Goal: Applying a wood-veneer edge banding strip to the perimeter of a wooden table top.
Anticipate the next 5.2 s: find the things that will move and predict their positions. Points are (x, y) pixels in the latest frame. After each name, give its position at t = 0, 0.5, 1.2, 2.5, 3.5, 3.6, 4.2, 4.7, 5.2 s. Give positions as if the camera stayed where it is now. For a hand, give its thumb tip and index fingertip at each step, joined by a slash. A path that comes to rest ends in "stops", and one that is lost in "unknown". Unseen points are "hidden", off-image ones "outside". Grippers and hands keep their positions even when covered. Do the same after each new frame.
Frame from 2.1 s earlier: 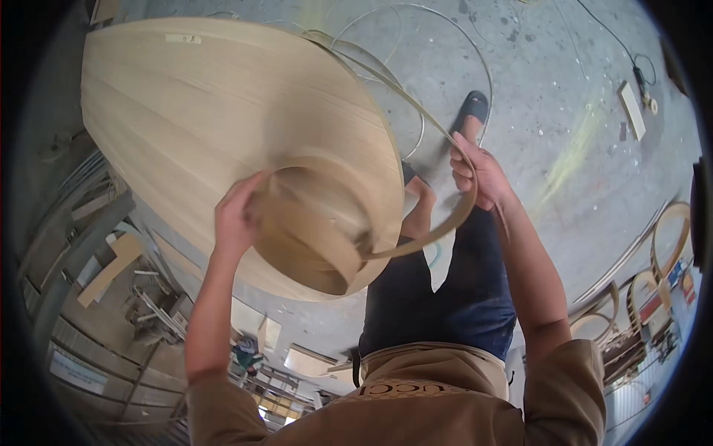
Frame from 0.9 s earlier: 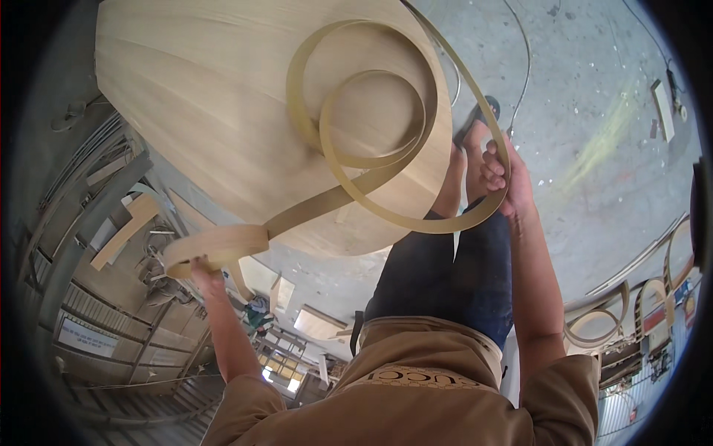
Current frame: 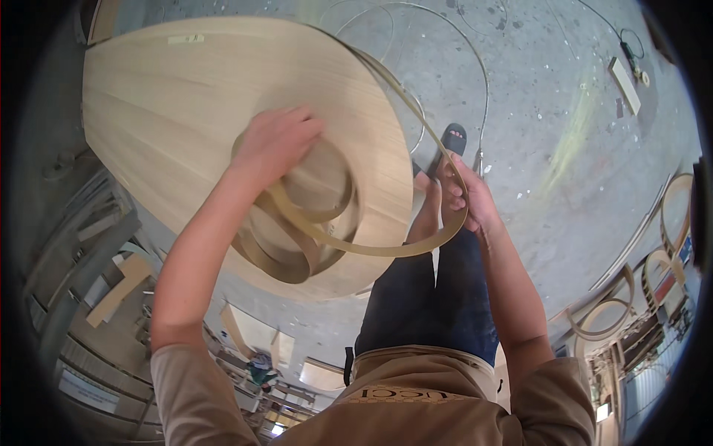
coiled wood-veneer edge banding strip: (303, 223) (314, 256) (327, 259) (373, 238) (378, 245) (376, 244) (374, 251) (371, 252) (365, 252)
left hand: (311, 141)/(312, 133) (256, 206)/(251, 185) (274, 112)/(272, 77) (297, 43)/(306, 34) (293, 41)/(304, 32) stops
right hand: (458, 154)/(451, 173) (453, 150)/(461, 174) (447, 156)/(453, 175) (490, 120)/(497, 142) (434, 173)/(439, 194) (433, 174)/(439, 195) (420, 181)/(422, 201) (410, 183)/(415, 205) (402, 185)/(406, 207)

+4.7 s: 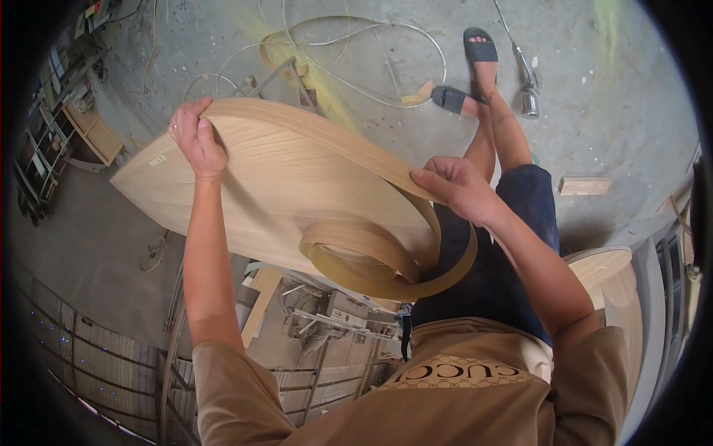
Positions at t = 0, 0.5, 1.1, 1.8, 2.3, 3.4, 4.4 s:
coiled wood-veneer edge banding strip: (384, 281) (379, 281) (329, 273) (327, 280) (369, 278) (373, 273) (380, 270)
left hand: (205, 118)/(210, 99) (205, 117)/(210, 98) (214, 118)/(213, 101) (203, 116)/(173, 103) (194, 100)/(162, 98) (186, 109)/(162, 105) (289, 252)/(289, 240)
right hand: (414, 173)/(432, 193) (407, 177)/(425, 198) (385, 135)/(387, 108) (208, 83)/(224, 84) (258, 46)/(277, 58) (392, 91)/(378, 102) (463, 267)/(468, 244)

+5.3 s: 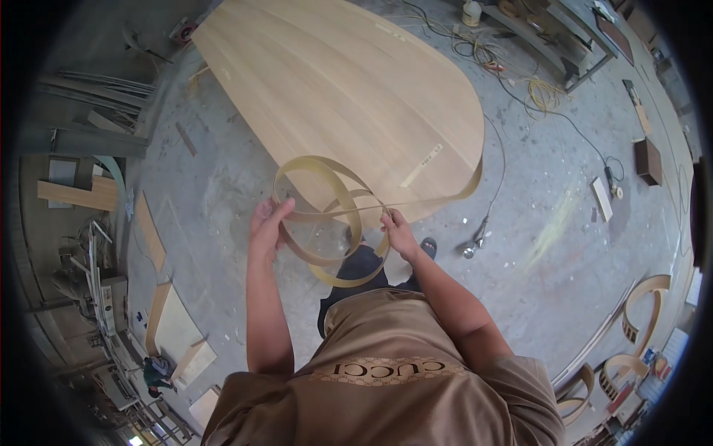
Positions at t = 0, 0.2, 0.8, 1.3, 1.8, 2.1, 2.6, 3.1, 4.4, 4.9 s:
coiled wood-veneer edge banding strip: (340, 212) (323, 204) (293, 177) (321, 175) (326, 169) (301, 183) (290, 167) (322, 187) (330, 204) (334, 205)
left hand: (292, 198)/(284, 203) (267, 204)/(264, 208) (253, 177)/(247, 180) (275, 173)/(281, 171) (282, 163)/(292, 159) (257, 160)/(257, 159) (269, 162)/(275, 162) (289, 184)/(294, 191) (296, 218)/(303, 213) (308, 232)/(313, 226)
right hand: (383, 214)/(383, 213) (373, 182)/(377, 180) (391, 183)/(386, 177) (410, 177)/(403, 174) (410, 186)/(402, 184) (418, 160)/(409, 160) (374, 159)/(371, 161) (321, 201)/(325, 205) (304, 207)/(310, 217) (313, 206)/(312, 201)

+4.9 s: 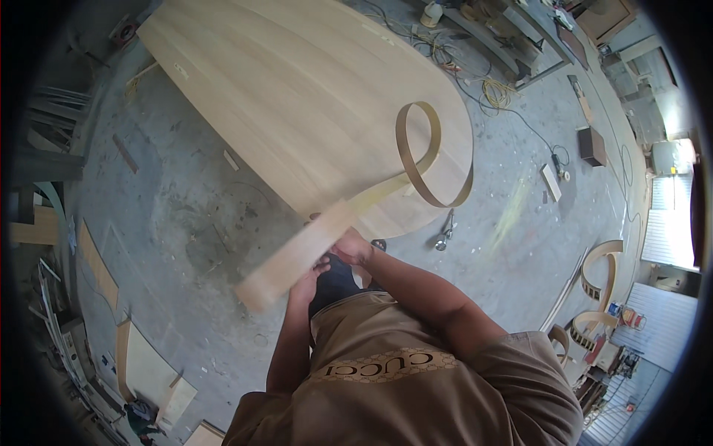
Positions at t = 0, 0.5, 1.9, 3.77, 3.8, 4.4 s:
coiled wood-veneer edge banding strip: (334, 223) (356, 200) (346, 180) (397, 97) (397, 96) (469, 76)
left hand: (308, 255)/(308, 247) (239, 246)/(274, 241) (288, 207)/(278, 189) (253, 48)/(253, 51) (250, 47)/(251, 50) (334, 165)/(387, 145)
right hand: (317, 229)/(310, 221) (313, 224)/(303, 215) (367, 165)/(376, 158) (370, 36)/(356, 1) (371, 34)/(355, 3) outside

